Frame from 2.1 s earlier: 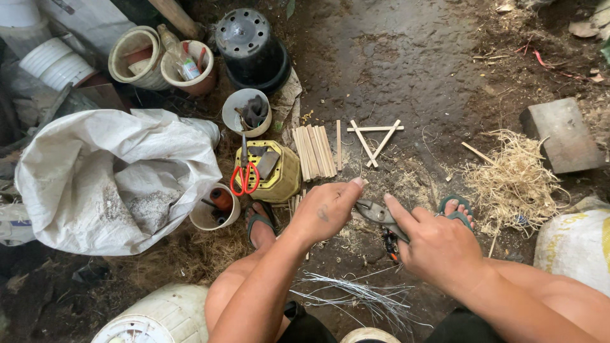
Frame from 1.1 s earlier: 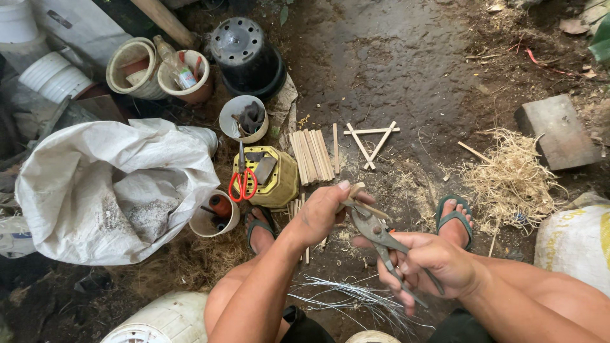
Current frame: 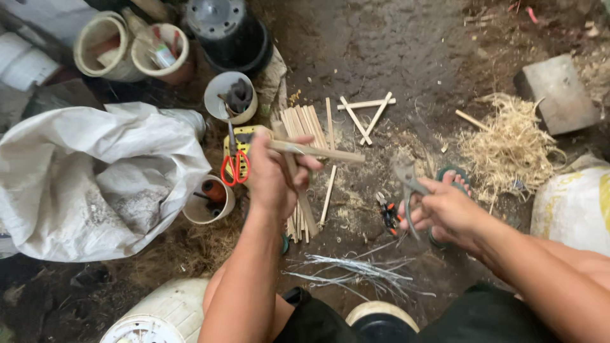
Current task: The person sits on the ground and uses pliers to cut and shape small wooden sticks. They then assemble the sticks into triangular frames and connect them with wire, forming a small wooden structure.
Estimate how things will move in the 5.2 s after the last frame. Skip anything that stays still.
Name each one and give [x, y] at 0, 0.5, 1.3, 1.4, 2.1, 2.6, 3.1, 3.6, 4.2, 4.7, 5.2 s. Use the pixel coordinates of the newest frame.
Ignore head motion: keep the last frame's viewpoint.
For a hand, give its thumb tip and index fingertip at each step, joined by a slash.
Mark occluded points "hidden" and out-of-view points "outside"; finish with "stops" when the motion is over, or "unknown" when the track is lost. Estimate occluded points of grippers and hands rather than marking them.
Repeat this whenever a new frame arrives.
gray metal pliers: [412, 189] [389, 192] [355, 196] stops
orange and black wire cutters: [388, 214] [388, 214] [381, 210] [384, 211] [393, 147] [411, 199] [352, 147] [347, 155] [313, 178] [320, 166] [326, 159]
pair of wooden sticks wired together: [300, 157] [305, 157] [267, 132] [269, 138] [275, 113] [309, 96] [306, 99] [309, 102] [315, 107] [331, 110] [332, 110]
left hand: [260, 132]/[313, 141] [257, 136]/[307, 141] [297, 145]/[272, 116] [301, 152]/[272, 119] [276, 122]/[285, 105] [309, 107]/[317, 86] [309, 108]/[321, 96] [312, 114]/[321, 96] [322, 120]/[324, 101] [335, 124]/[338, 108] [335, 125]/[337, 107]
right hand: [423, 208]/[406, 194] [365, 203]/[376, 192] [383, 222]/[397, 214] [385, 221]/[397, 214] [406, 153]/[391, 143] [423, 150]/[384, 134] [389, 141]/[366, 133] [387, 162]/[373, 136] [360, 191]/[347, 152] [361, 183]/[351, 134] [365, 180]/[354, 157]

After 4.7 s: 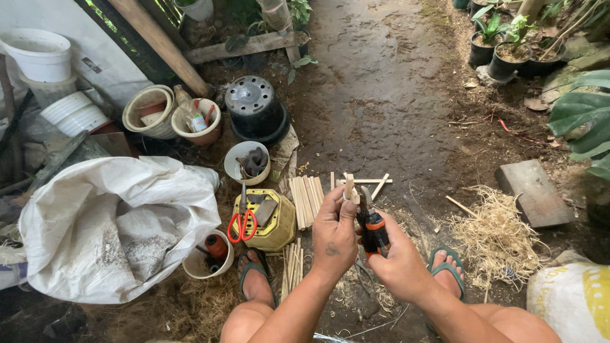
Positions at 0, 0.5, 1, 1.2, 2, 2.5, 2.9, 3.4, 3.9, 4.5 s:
orange and black wire cutters: [370, 222] [370, 220] [378, 224] [377, 223] [385, 225] [373, 228] [371, 228] [372, 228] [384, 218] [367, 231]
pair of wooden sticks wired together: [349, 189] [349, 189] [359, 196] [357, 194] [341, 201] [346, 201] [348, 199] [352, 198] stops
left hand: [352, 201]/[354, 188] [352, 201]/[353, 187] [362, 207]/[360, 191] [361, 207]/[359, 192] [315, 194]/[344, 190] [315, 200]/[343, 194] [327, 211]/[348, 190] stops
right hand: [371, 255]/[363, 210] [374, 253]/[364, 231] [373, 245]/[370, 234] [371, 242]/[367, 234] [378, 239]/[388, 209] [379, 245]/[364, 237] [376, 243]/[361, 239] [377, 244]/[359, 240] [377, 244]/[370, 234] [373, 243]/[379, 215]

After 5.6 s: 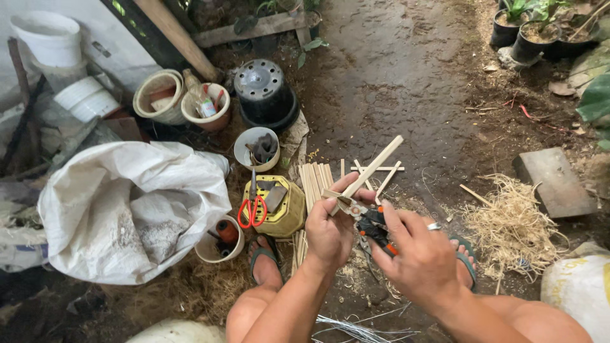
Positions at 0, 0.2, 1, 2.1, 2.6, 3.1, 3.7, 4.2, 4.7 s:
orange and black wire cutters: [371, 222] [368, 219] [384, 223] [445, 192] [406, 220] [405, 234] [394, 239] [384, 257] [389, 259]
pair of wooden sticks wired together: [360, 183] [361, 177] [359, 179] [340, 200] [364, 227] [368, 232] [355, 219] [334, 192] [325, 189]
left hand: [334, 197]/[359, 172] [326, 194]/[353, 171] [322, 187]/[353, 165] [325, 184]/[331, 189] [355, 207]/[357, 211] [364, 223]/[371, 228] [344, 195]/[349, 194] [325, 178]/[331, 178] [317, 177]/[323, 163]
right hand: [374, 236]/[392, 193] [373, 238]/[388, 201] [372, 240]/[394, 194] [441, 198]/[437, 193] [401, 233]/[414, 195] [396, 239]/[418, 205] [394, 252]/[398, 240] [360, 210]/[346, 213] [347, 209]/[337, 201]

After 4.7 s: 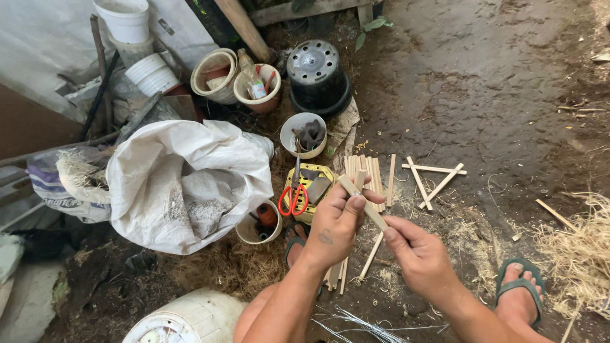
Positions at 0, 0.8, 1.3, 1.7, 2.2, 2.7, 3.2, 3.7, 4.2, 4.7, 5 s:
orange and black wire cutters: [431, 281] [438, 281] [414, 281] [415, 251] [455, 247] [432, 236] [441, 244] [440, 247] [437, 243] [489, 244] [503, 242]
pair of wooden sticks wired together: [367, 207] [340, 214] [322, 206] [329, 206] [333, 194] [344, 200] [339, 201] [348, 201] [346, 201] [383, 217] [393, 221]
left hand: [360, 195]/[368, 179] [308, 184]/[330, 180] [320, 192]/[320, 192] [320, 188]/[320, 188] [316, 170]/[324, 175] [323, 177]/[329, 181] [326, 180]/[331, 184] [328, 177]/[334, 181] [336, 180]/[341, 181] [386, 210]/[388, 208] [400, 219]/[400, 217]
right hand: [389, 232]/[379, 220] [412, 258]/[411, 262] [410, 292]/[421, 266] [406, 252]/[412, 251] [437, 250]/[451, 222] [413, 253]/[416, 227] [427, 257]/[431, 228] [422, 260]/[427, 232] [424, 262]/[426, 233] [467, 255]/[469, 229] [472, 251]/[481, 225]

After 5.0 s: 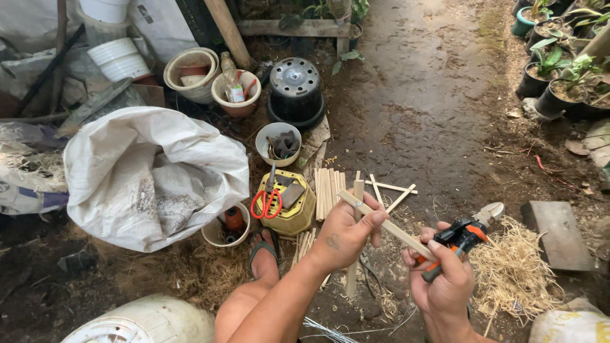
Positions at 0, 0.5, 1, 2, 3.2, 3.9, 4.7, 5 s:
orange and black wire cutters: [463, 235] [470, 235] [454, 223] [402, 274] stops
pair of wooden sticks wired together: [372, 217] [384, 220] [372, 214] [351, 187] [386, 275] [365, 257] [360, 255] [355, 250]
single flat wooden stick: [327, 278] [327, 278] [327, 278] [352, 251] [443, 237] [420, 225] [410, 216] [406, 209]
left hand: [382, 213]/[380, 212] [390, 221]/[389, 210] [367, 200]/[379, 194] [332, 184]/[344, 173] [378, 267]/[396, 249] [375, 199]/[376, 193] [365, 189]/[368, 197] [359, 183]/[362, 190]
right hand: [437, 246]/[444, 224] [444, 242]/[453, 225] [437, 234]/[437, 222] [346, 262]/[351, 266] [425, 256]/[419, 259] [428, 264]/[430, 232] [434, 249]/[419, 238] [432, 254]/[421, 241]

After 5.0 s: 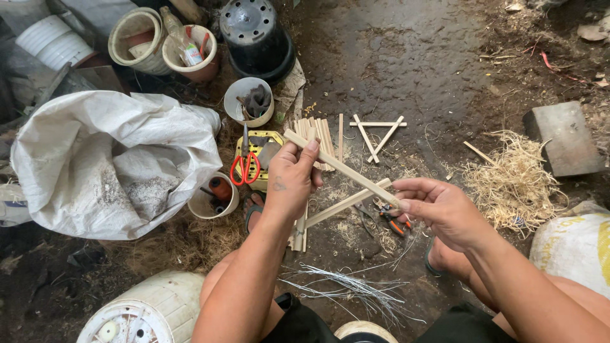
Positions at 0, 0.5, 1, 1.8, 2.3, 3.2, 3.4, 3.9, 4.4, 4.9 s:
pair of wooden sticks wired together: [322, 212] [306, 201] [335, 221] [330, 221] [333, 217] [329, 217] [332, 216] [331, 217] [338, 217] [334, 208]
single flat wooden stick: [344, 169] [321, 158] [359, 174] [356, 177] [356, 176] [356, 180] [356, 179] [357, 182] [360, 182] [357, 175]
left hand: [315, 142]/[321, 148] [291, 135]/[299, 144] [338, 150]/[347, 147] [334, 149]/[343, 141] [321, 145]/[331, 139] [319, 145]/[330, 142] [323, 149]/[331, 139] [329, 151]/[336, 144] [336, 156]/[340, 157] [337, 155]/[342, 150]
right hand: [405, 200]/[395, 188] [440, 181]/[438, 162] [400, 204]/[388, 201] [398, 209]/[386, 203] [407, 209]/[389, 194] [408, 214]/[394, 199] [407, 213]/[394, 199] [406, 214]/[393, 199] [407, 213]/[394, 199] [403, 207]/[391, 195]

